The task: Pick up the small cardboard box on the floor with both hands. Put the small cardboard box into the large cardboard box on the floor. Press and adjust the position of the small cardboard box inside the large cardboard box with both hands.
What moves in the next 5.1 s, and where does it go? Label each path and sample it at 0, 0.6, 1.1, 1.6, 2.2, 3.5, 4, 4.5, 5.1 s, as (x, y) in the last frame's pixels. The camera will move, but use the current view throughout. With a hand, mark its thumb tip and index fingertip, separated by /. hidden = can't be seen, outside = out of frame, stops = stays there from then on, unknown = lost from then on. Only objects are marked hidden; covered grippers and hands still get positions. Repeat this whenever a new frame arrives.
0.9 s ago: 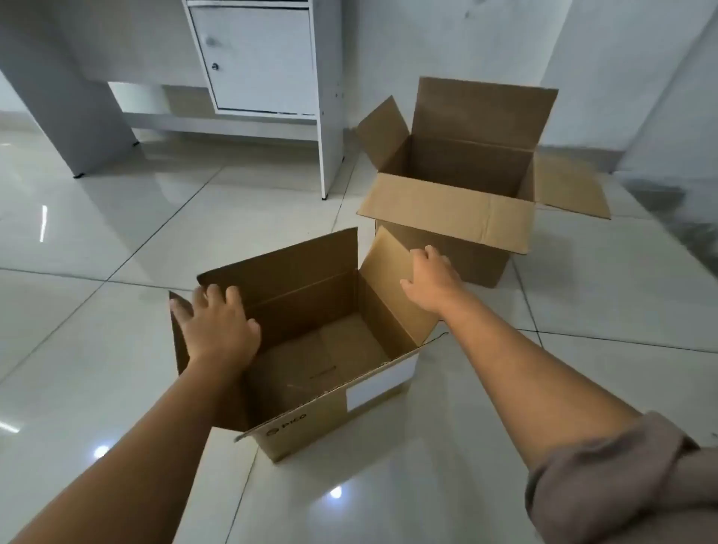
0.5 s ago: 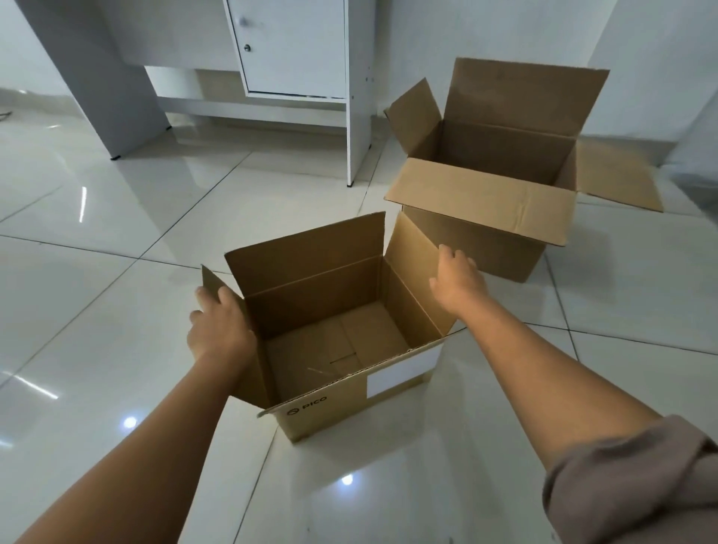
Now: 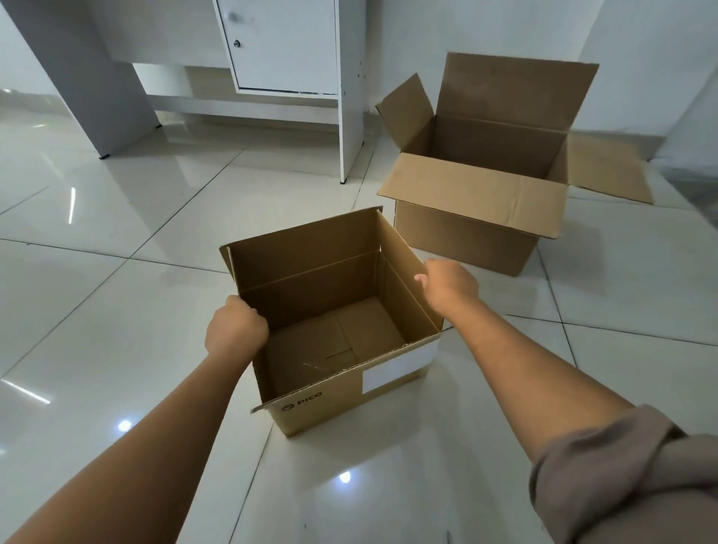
small cardboard box: (334, 325) (405, 247) outside outside (525, 41) (491, 152) (491, 147) (480, 136) (450, 105)
large cardboard box: (485, 174) (485, 174) (485, 174) (485, 174) (485, 174) (485, 174) (485, 174) (455, 223) (432, 179)
left hand: (249, 311)/(237, 310) (277, 214)/(265, 233) outside outside (460, 3)/(447, 17) (431, 136)/(429, 128) (468, 148)/(448, 163) (455, 152)/(432, 163) (430, 124)/(414, 130)
right hand: (420, 270)/(429, 271) (549, 199)/(553, 221) outside outside (629, 32)/(622, 54) (562, 159)/(568, 160) (520, 164)/(546, 168) (508, 151)/(530, 162) (473, 121)/(491, 130)

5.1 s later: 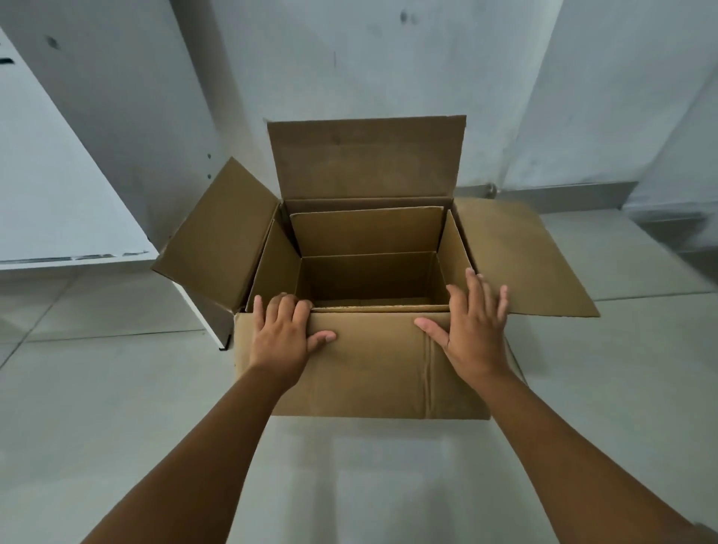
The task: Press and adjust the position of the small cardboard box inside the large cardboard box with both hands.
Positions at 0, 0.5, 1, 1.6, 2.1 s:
small cardboard box: (365, 264) (351, 229) (314, 198) (292, 183) (293, 181)
large cardboard box: (365, 269) (350, 211) (310, 171) (282, 166) (281, 171)
left hand: (334, 327)/(309, 309) (319, 282)/(295, 273) (287, 245)/(265, 244) (267, 221)/(248, 220) (267, 223)/(251, 216)
right hand: (418, 313)/(450, 294) (392, 266)/(420, 257) (352, 226)/(377, 216) (326, 210)/(351, 200) (325, 208)/(349, 198)

